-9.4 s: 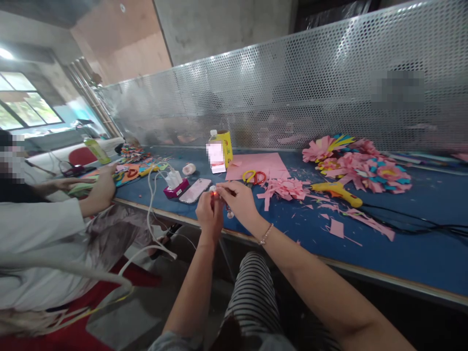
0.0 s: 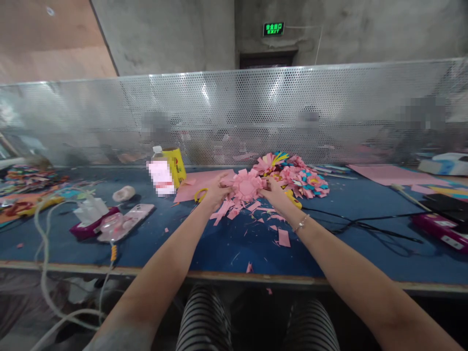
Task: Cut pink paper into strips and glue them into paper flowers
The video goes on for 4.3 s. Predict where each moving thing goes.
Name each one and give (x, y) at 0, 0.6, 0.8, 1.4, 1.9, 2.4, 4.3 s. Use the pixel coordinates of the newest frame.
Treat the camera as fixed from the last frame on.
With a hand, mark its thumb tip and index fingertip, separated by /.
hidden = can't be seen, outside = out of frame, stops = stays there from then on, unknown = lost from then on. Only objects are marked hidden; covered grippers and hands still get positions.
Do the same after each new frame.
pink paper flower: (246, 186) (248, 191) (248, 192) (249, 191) (251, 190) (251, 190) (267, 172)
left hand: (237, 188)/(230, 173) (232, 182)/(235, 182) (237, 185)/(236, 186) stops
right hand: (259, 190)/(259, 181) (258, 189)/(260, 181) (259, 188)/(262, 179) (261, 187)/(263, 178) (262, 187)/(263, 178) (263, 187)/(262, 180) (281, 174)/(286, 173)

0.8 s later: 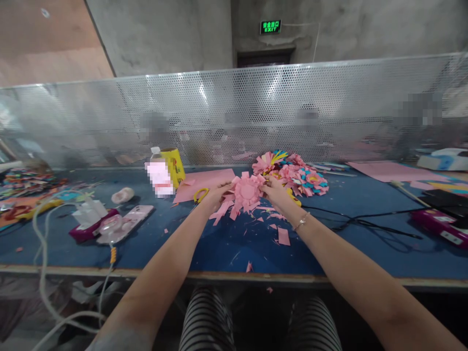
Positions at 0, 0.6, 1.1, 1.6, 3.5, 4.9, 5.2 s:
pink paper flower: (247, 191) (248, 191) (250, 189) (250, 189) (266, 171) (250, 208) (250, 208)
right hand: (258, 187)/(260, 178) (260, 186)/(261, 177) (261, 186)/(262, 177) (262, 186)/(260, 179) (280, 173)/(285, 171) (270, 187)/(269, 191) (261, 194)/(261, 199)

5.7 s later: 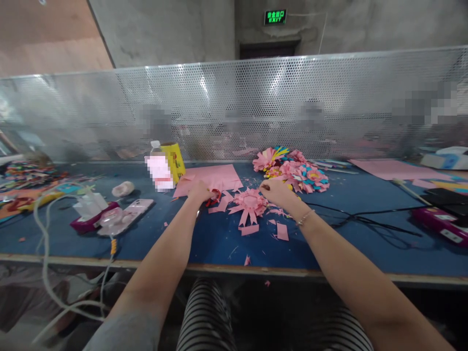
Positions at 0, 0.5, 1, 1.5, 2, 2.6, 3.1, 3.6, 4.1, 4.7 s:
yellow and red scissors: (204, 187) (207, 185) (219, 174) (251, 190) (269, 184) (270, 178) (259, 187) (251, 197) stops
pink paper strip: (208, 171) (206, 169) (253, 196) (254, 201) (256, 206) (221, 171) (224, 168) (222, 163) (232, 166) (233, 168)
right hand: (264, 189)/(263, 193) (265, 187)/(264, 192) (249, 183)/(246, 185) unknown

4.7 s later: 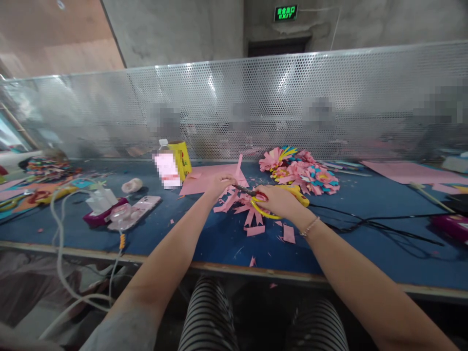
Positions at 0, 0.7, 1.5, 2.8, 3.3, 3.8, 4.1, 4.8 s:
yellow and red scissors: (256, 198) (265, 189) (257, 200) (227, 220) stops
yellow glue gun: (295, 193) (295, 193) (295, 193) (287, 189) (286, 190) (278, 168) (273, 168) (273, 167)
pink paper strip: (239, 167) (223, 185) hidden (224, 182) (226, 185) (235, 191) (238, 187) (244, 184)
left hand: (236, 182)/(237, 183) (221, 186)/(221, 180) unknown
right hand: (255, 200)/(257, 196) (262, 189)/(266, 186) (255, 196)/(259, 198) (289, 192)/(292, 191) (292, 198)/(287, 196) (282, 182)/(283, 172) (270, 182)/(280, 170) (275, 179)/(280, 171)

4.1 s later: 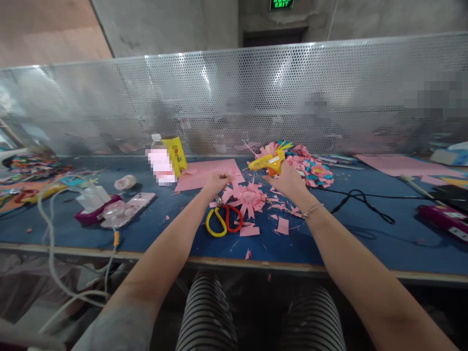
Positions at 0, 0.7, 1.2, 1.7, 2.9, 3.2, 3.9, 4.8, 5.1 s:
yellow glue gun: (268, 162) (268, 162) (268, 162) (268, 162) (289, 188) stops
pink paper strip: (234, 182) (239, 179) (240, 179) (240, 179) (240, 180) (241, 181) (242, 180) (247, 180) (247, 181)
left hand: (235, 179)/(230, 183) (239, 184)/(236, 189) (240, 184)/(236, 188) (239, 183)/(236, 188) (241, 182)/(235, 185) (244, 184)/(238, 186) (243, 185)/(241, 185) (244, 190)/(244, 191) (241, 188)/(243, 191)
right hand: (265, 176)/(275, 164) (270, 174)/(275, 165) (272, 174)/(275, 167) (273, 175)/(274, 168) (251, 196)/(240, 187) (248, 189)/(243, 192) (249, 185)/(249, 188) (251, 182)/(252, 186) (251, 181)/(254, 187)

